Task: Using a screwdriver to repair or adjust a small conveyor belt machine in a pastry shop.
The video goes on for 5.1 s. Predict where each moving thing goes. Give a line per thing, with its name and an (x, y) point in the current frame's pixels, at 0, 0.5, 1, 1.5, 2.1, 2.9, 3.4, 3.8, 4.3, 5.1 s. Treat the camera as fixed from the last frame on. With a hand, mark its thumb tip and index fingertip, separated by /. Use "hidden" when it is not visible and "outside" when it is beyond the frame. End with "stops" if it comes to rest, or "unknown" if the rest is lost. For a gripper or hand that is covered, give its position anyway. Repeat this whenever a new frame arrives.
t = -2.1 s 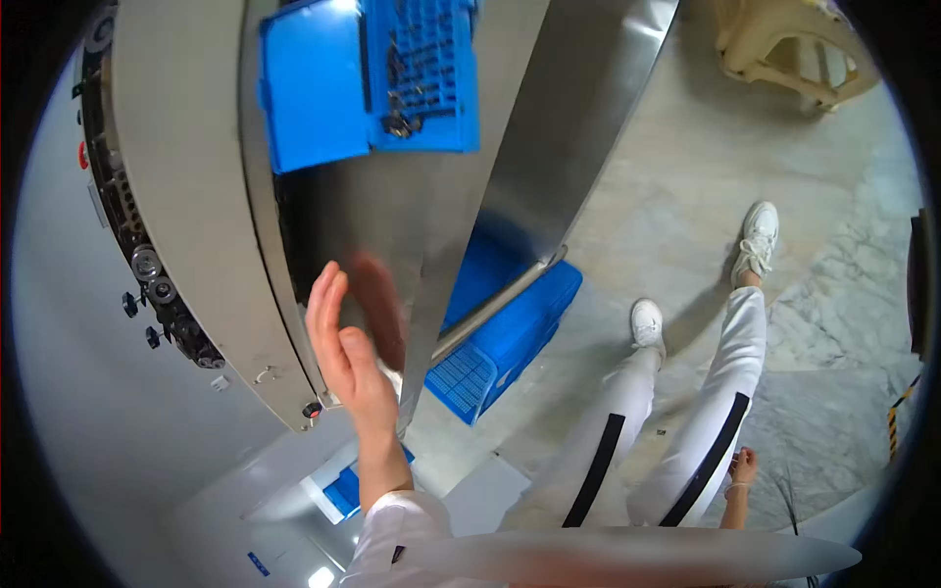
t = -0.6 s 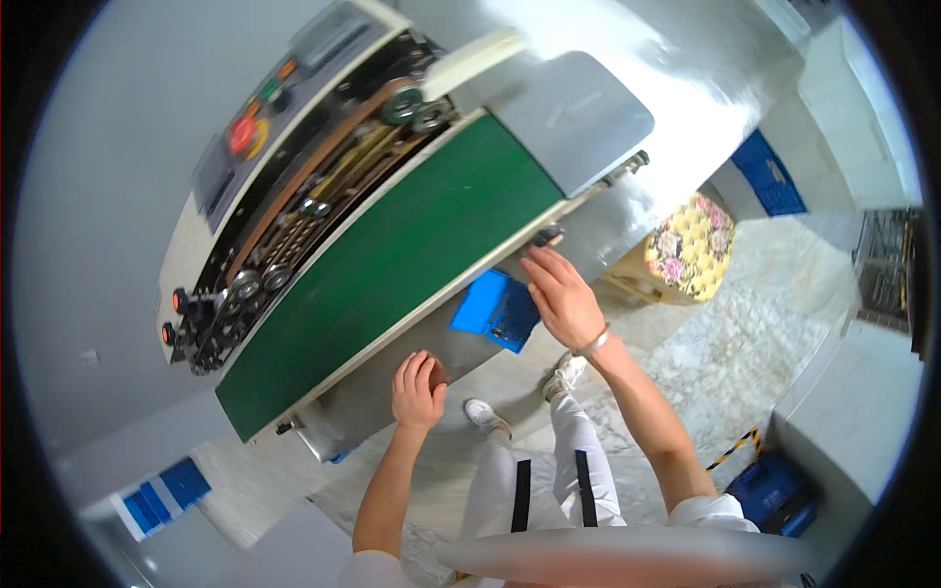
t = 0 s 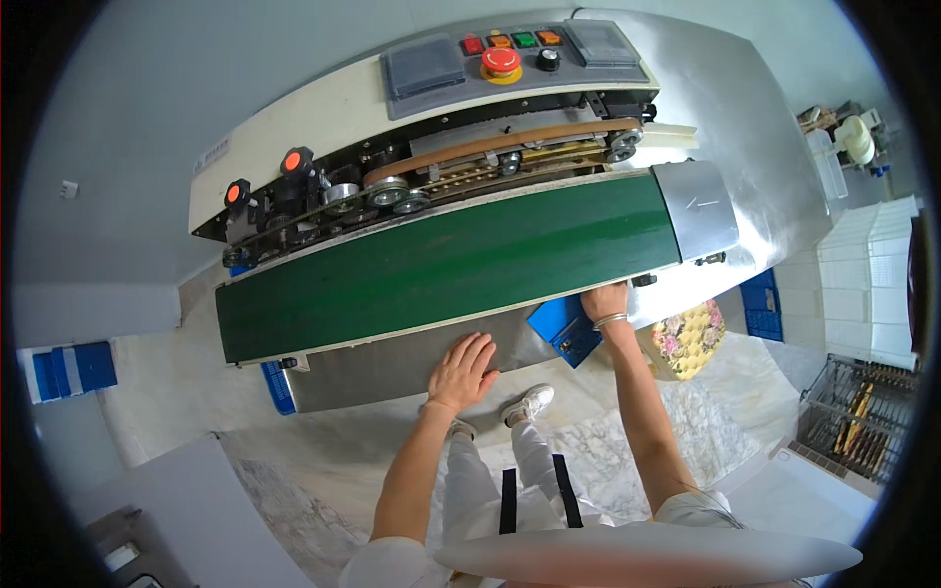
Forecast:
screwdriver with maroon and black handle: hidden hidden (631, 300) (649, 424) (468, 382) (329, 307) (317, 309) stops
left hand: (495, 374)/(493, 346) (497, 371)/(494, 344) (493, 370)/(491, 344) (496, 367)/(492, 342) (466, 357)/(473, 346) (312, 267)/(333, 252) (304, 266)/(326, 254) stops
right hand: (584, 277)/(588, 261) (589, 279)/(596, 264) (630, 313)/(641, 302) (657, 433)/(651, 436) (463, 413)/(459, 414) (340, 321)/(336, 330) (323, 321)/(319, 329) (321, 321)/(331, 320) (319, 324)/(327, 319) (333, 333)/(331, 336)

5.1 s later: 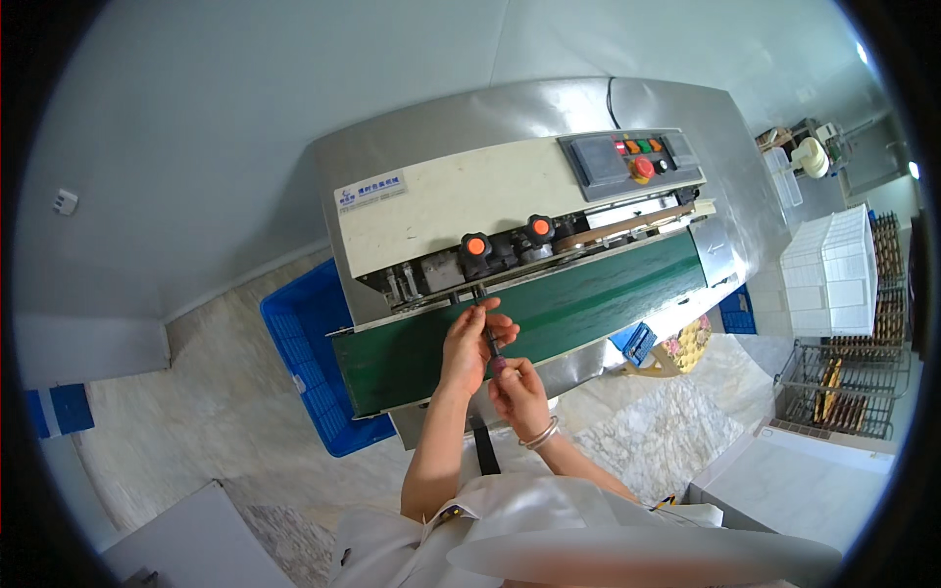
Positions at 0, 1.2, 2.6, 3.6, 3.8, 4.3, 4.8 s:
right hand: (510, 365)/(498, 368) (494, 355)/(498, 355) (499, 367)/(498, 373) (492, 361)/(500, 353) (501, 356)/(500, 350) (492, 361)/(494, 350) (502, 352)/(505, 342)

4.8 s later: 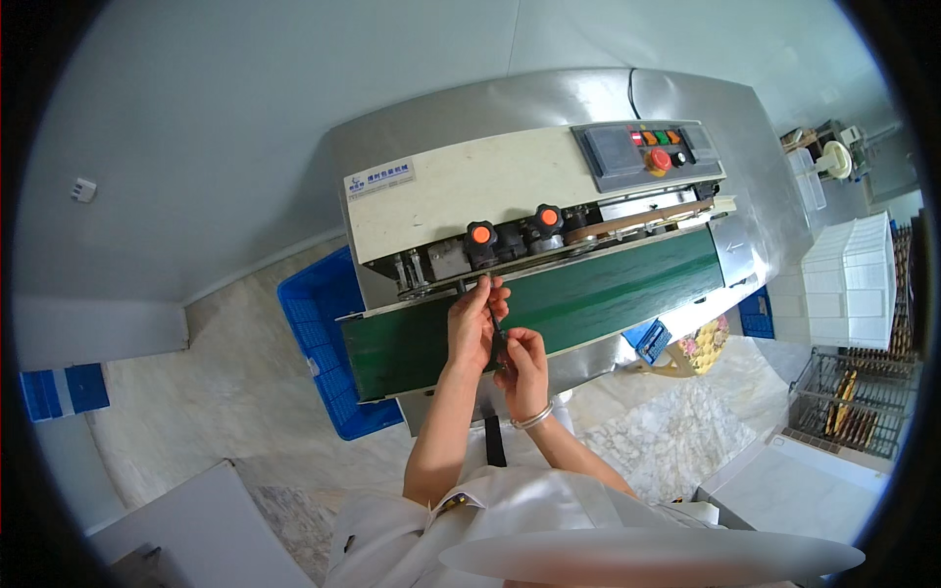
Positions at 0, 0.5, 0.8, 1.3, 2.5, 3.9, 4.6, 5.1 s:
right hand: (509, 344)/(513, 334) (522, 347)/(500, 359) (513, 356)/(511, 359) (504, 356)/(506, 351) (515, 354)/(507, 352) (501, 356)/(495, 350) (507, 357)/(518, 347) (493, 355)/(507, 341)

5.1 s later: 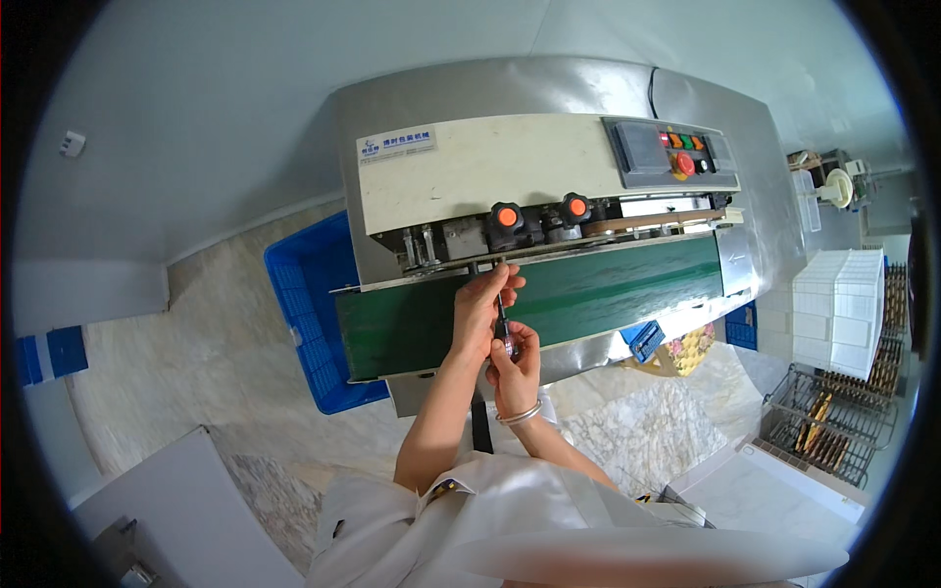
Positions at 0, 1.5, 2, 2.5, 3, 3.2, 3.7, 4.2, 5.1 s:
right hand: (495, 341)/(510, 328) (522, 338)/(515, 332) (514, 334)/(504, 332) (514, 342)/(511, 345) (522, 341)/(514, 339) (517, 340)/(516, 335) (523, 330)/(515, 324) (507, 336)/(510, 326) (518, 343)/(513, 339)

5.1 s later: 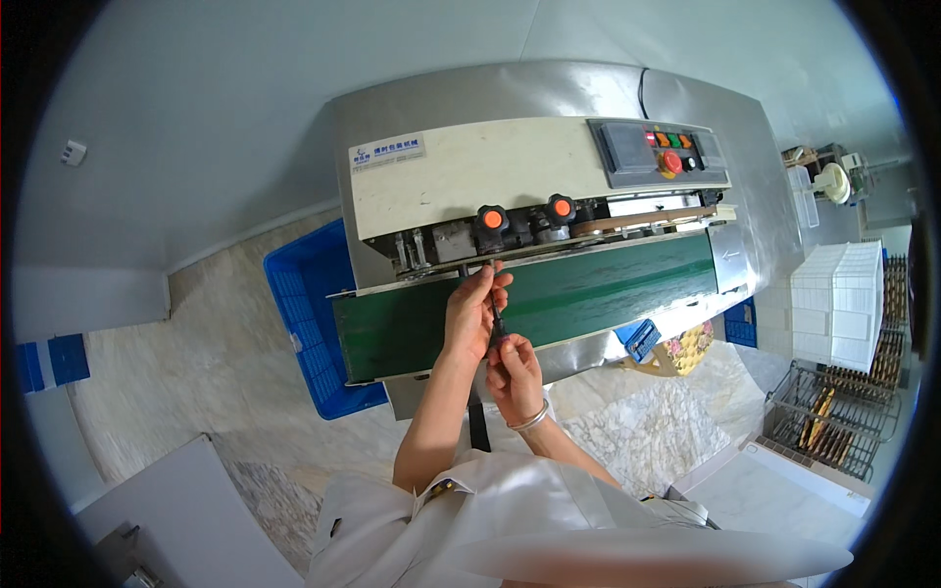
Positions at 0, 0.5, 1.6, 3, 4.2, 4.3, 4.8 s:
screwdriver with maroon and black handle: (497, 326) (497, 331) (495, 350) (615, 446) (603, 481) (606, 481) (621, 478)
round dark metal printing wheel: (484, 268) (484, 268) (502, 280) (658, 398) (678, 443) stops
left hand: (487, 269)/(498, 267) (487, 270)/(498, 269) (497, 294)/(508, 295) (629, 401)/(632, 399) (638, 440)/(630, 449) (640, 440)/(633, 448) (643, 436)/(640, 438)
right hand: (512, 344)/(506, 340) (505, 343)/(506, 334) (496, 361)/(499, 347) (640, 439)/(639, 423) (669, 440)/(664, 439) (670, 437)/(665, 437) (690, 423)/(679, 425)

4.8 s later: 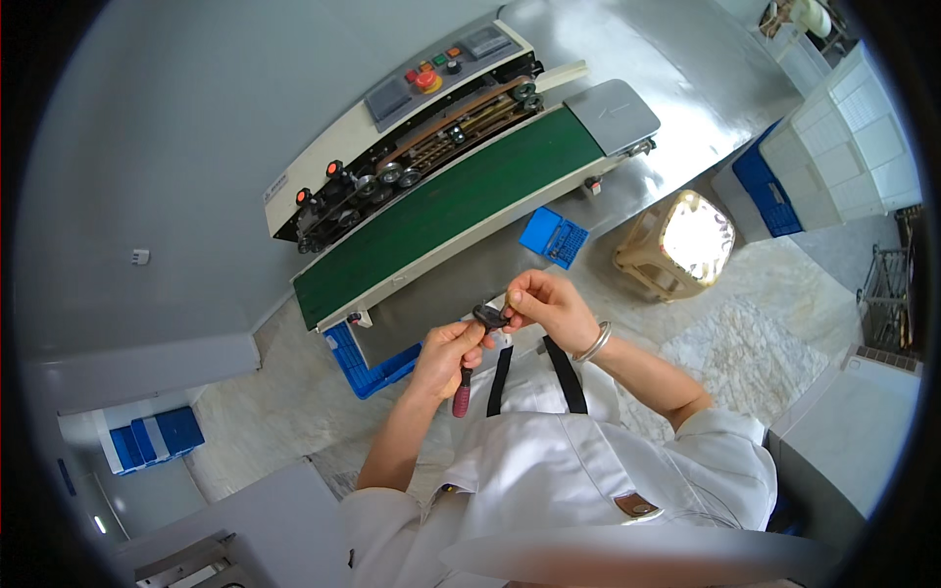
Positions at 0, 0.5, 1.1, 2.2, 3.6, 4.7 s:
screwdriver with maroon and black handle: (466, 376) (474, 370) (483, 365) (478, 370) (447, 366) (528, 353)
round dark metal printing wheel: (490, 316) (489, 308) (490, 299) (493, 309) (471, 313) (521, 321)
tiny dark metal insert: hidden hidden hidden hidden (485, 306) (598, 213)
left hand: (479, 325)/(491, 331) (480, 320)/(493, 323) (485, 312)/(495, 310) (482, 320)/(491, 316) (467, 325)/(474, 333) (517, 325)/(527, 335)
right hand: (511, 297)/(508, 304) (520, 311)/(517, 301) (517, 310)/(521, 300) (522, 314)/(516, 280) (491, 315)/(487, 307) (605, 221)/(605, 211)

